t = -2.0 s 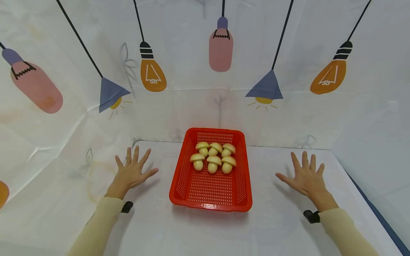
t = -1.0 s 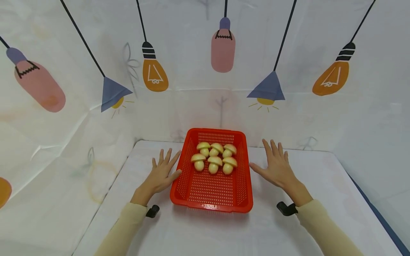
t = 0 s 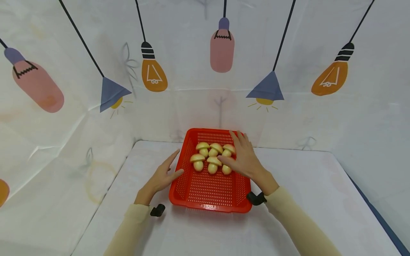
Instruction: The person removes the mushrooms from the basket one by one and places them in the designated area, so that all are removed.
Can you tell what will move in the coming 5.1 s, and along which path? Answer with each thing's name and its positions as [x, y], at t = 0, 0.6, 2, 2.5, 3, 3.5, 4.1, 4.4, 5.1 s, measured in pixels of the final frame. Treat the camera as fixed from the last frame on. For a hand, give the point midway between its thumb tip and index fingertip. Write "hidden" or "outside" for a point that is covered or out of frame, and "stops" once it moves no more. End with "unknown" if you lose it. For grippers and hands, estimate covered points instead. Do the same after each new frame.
cream toy mushroom: [198, 161] [198, 161] [198, 161] [198, 161] [196, 166] [195, 169] stops
right hand: [225, 144] [212, 147] [196, 155] [194, 156] [193, 160] [191, 167] stops

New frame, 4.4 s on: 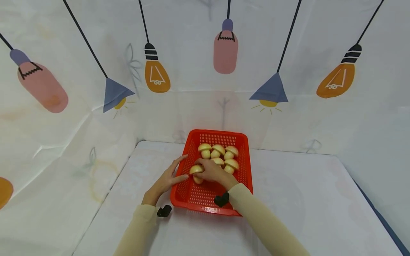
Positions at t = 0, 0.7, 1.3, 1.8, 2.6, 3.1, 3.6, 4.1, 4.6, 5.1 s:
cream toy mushroom: [197, 173] [198, 172] [204, 166] [213, 157] [235, 157] [247, 157] [255, 156] [261, 160] [263, 164] [263, 166]
right hand: [193, 171] [195, 170] [202, 163] [212, 156] [235, 155] [249, 154] [258, 154] [265, 157] [266, 161] [267, 164]

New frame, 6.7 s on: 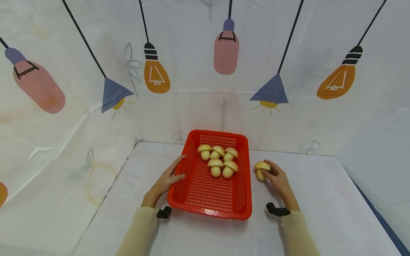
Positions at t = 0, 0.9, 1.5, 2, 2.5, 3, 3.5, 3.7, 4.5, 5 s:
right hand: [265, 166] [266, 167] [266, 167] [267, 168] [269, 167] [276, 159] [262, 148] [253, 146] [228, 148] [222, 151]

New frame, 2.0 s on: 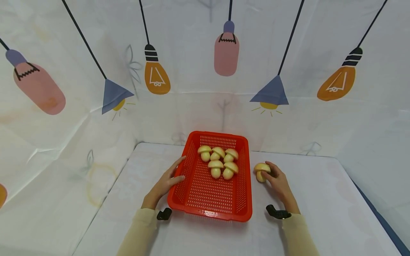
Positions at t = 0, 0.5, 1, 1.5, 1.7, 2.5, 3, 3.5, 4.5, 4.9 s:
right hand: [267, 169] [270, 168] [276, 161] [262, 150] [253, 148] [228, 149] [222, 153] [219, 156] [213, 165] [210, 169]

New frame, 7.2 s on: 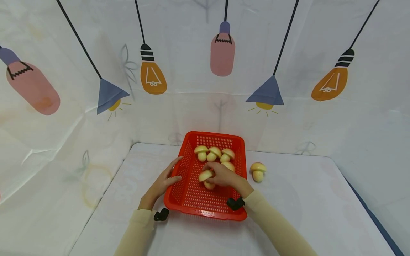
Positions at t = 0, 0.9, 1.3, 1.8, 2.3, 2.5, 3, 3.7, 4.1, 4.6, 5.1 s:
cream toy mushroom: [207, 178] [213, 168] [222, 161] [234, 155] [249, 155] [256, 158] [270, 162] [277, 169] [277, 173] stops
right hand: [205, 179] [212, 166] [221, 159] [235, 152] [250, 153] [258, 155] [272, 159] [280, 166] [279, 170] stops

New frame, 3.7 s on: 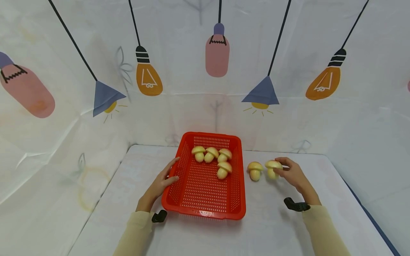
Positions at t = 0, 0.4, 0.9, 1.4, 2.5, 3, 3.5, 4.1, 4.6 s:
right hand: [277, 165] [276, 169] [275, 171] [275, 171] [277, 165] [271, 153] [253, 149] [227, 151] [216, 157]

